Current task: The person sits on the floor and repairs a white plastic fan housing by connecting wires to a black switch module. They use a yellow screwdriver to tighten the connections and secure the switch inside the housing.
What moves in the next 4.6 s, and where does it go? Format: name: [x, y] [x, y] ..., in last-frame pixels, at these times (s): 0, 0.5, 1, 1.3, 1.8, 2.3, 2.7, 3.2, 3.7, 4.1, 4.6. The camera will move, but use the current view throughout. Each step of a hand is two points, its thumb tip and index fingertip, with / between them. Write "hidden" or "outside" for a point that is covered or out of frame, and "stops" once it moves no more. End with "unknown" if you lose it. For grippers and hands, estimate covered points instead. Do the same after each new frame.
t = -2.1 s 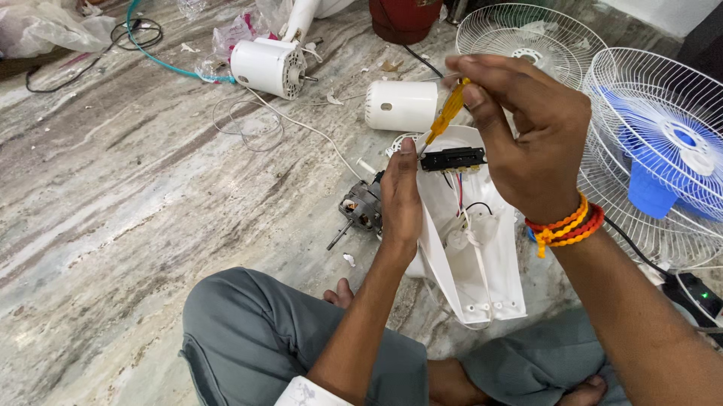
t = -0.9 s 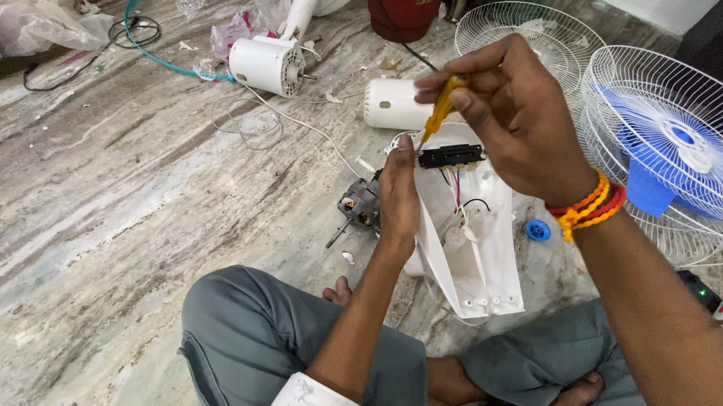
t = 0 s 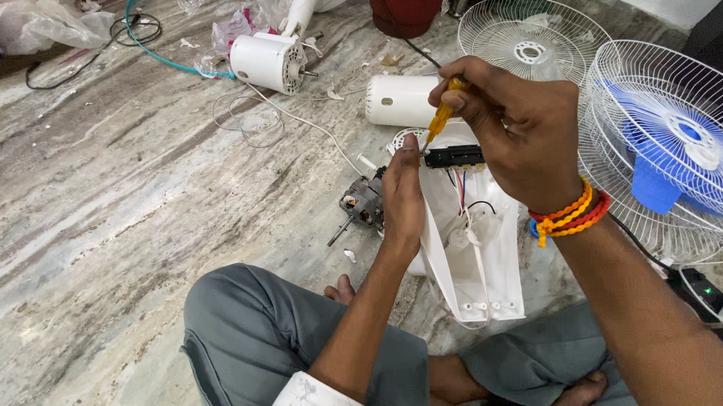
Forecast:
yellow screwdriver: [442, 113] [459, 114] [544, 182] hidden hidden hidden hidden hidden hidden hidden hidden
white plastic fan housing with black switch: [470, 223] [472, 219] [472, 218] [471, 216] [472, 214] [468, 213] [472, 209] [473, 207] [467, 209] [472, 218] [473, 221]
white cylindrical capacitor: [459, 238] [459, 238] [459, 238] [459, 238] [459, 238] [459, 238] hidden hidden hidden [492, 227] [478, 226]
right hand: [441, 95]/[440, 82] [482, 85]/[479, 62] [566, 155]/[572, 149] [495, 218]/[496, 212] [504, 206]/[507, 198] [498, 252]/[496, 234] [489, 269]/[485, 260] [491, 276]/[484, 263] [469, 252]/[469, 238] [517, 219]/[497, 197] [495, 222]/[491, 204]

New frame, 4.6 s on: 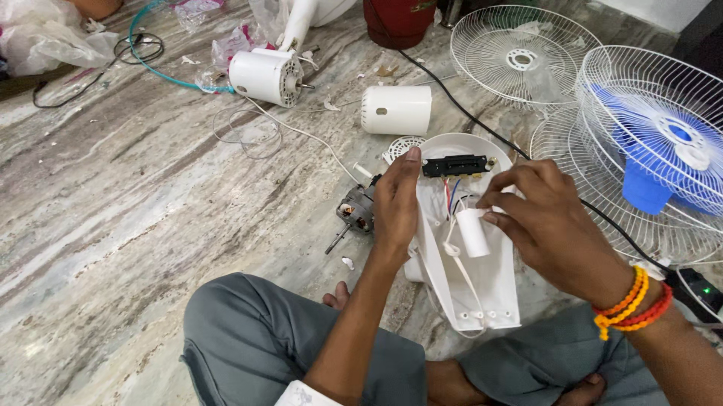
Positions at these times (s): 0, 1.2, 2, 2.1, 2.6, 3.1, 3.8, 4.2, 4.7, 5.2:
white plastic fan housing with black switch: [469, 228] [475, 211] [471, 217] [471, 216] [472, 217] [471, 217] [475, 220] [477, 217] stops
white cylindrical capacitor: [472, 232] [479, 224] [467, 237] [466, 237] [471, 241] [471, 244] stops
left hand: [412, 156]/[426, 157] [491, 258]/[483, 199] [470, 267]/[453, 233] [471, 266]/[456, 233] [473, 272]/[459, 238] [448, 269]/[459, 227] [475, 281]/[464, 228] [473, 275]/[468, 231] [465, 259]/[477, 228] [466, 261]/[477, 219]
right hand: [489, 228]/[484, 210] [512, 212]/[493, 208] [496, 226]/[493, 212] [498, 228]/[493, 214] [488, 236]/[483, 222] [485, 233]/[482, 224] [491, 236]/[487, 229] [490, 234]/[487, 226] [492, 231]/[497, 228] [490, 229]/[492, 225]

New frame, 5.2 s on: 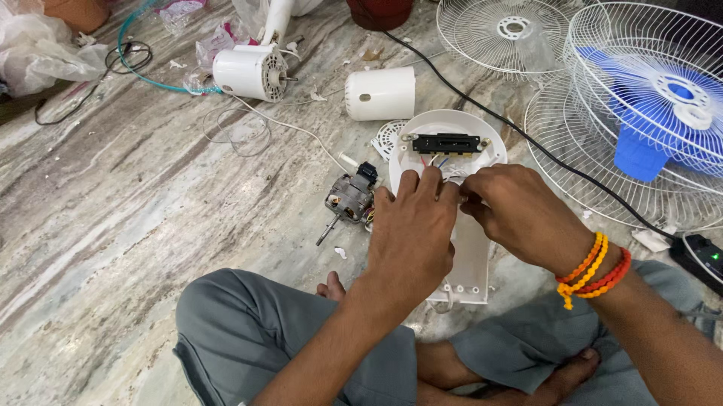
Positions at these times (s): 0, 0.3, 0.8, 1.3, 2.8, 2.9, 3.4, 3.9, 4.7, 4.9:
white plastic fan housing with black switch: [452, 195] [452, 194] [454, 195] [450, 194] [416, 190] [416, 189] [411, 189] stops
white cylindrical capacitor: [457, 229] [455, 228] hidden hidden [429, 210] [429, 210] [425, 208] stops
left hand: [441, 243]/[447, 199] [445, 247]/[447, 204] [437, 243]/[449, 218] [431, 241]/[440, 213] [426, 235]/[424, 201] [425, 235]/[424, 198] [421, 236]/[422, 189] stops
right hand: [466, 208]/[470, 203] [469, 208]/[468, 199] [477, 210]/[470, 194] [472, 208]/[466, 196] [564, 201]/[560, 196] [566, 204]/[560, 198] [558, 216]/[557, 208] [581, 207]/[578, 201] [577, 210]/[576, 207] [576, 212]/[576, 209]

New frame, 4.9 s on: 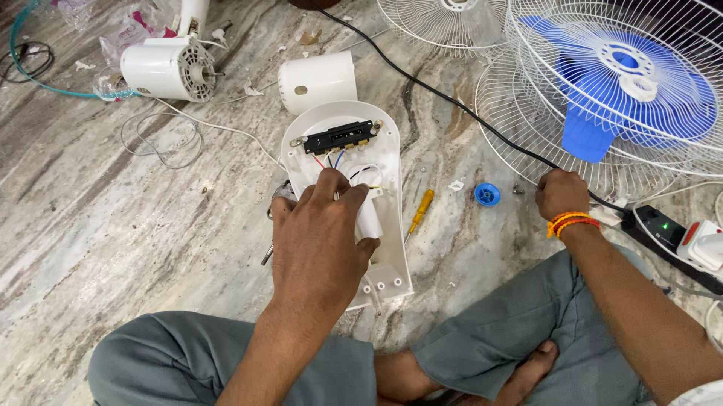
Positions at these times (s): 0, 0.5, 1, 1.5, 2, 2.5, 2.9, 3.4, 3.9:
white plastic fan housing with black switch: [350, 200] [352, 201] [355, 201] [354, 204] [359, 204] [363, 203] stops
white cylindrical capacitor: [369, 220] [370, 221] [374, 222] [373, 221] [376, 223] [382, 226] [384, 224] stops
small metal screw: hidden hidden [505, 189] [480, 151] [383, 190] [386, 191] [385, 192] hidden hidden
left hand: [370, 250]/[366, 194] [369, 250]/[364, 195] [371, 249]/[365, 210] [371, 252]/[360, 207] [374, 250]/[361, 210] [379, 252]/[365, 209] [379, 250]/[370, 209] [391, 245]/[371, 213] [390, 246]/[369, 219]
right hand: [542, 191]/[541, 188] [532, 193]/[544, 192] [512, 183]/[504, 182] [489, 151]/[484, 140] [391, 198]/[389, 183] [396, 198]/[392, 185] [394, 200]/[391, 187] [390, 196]/[388, 189] [393, 193]/[386, 185]

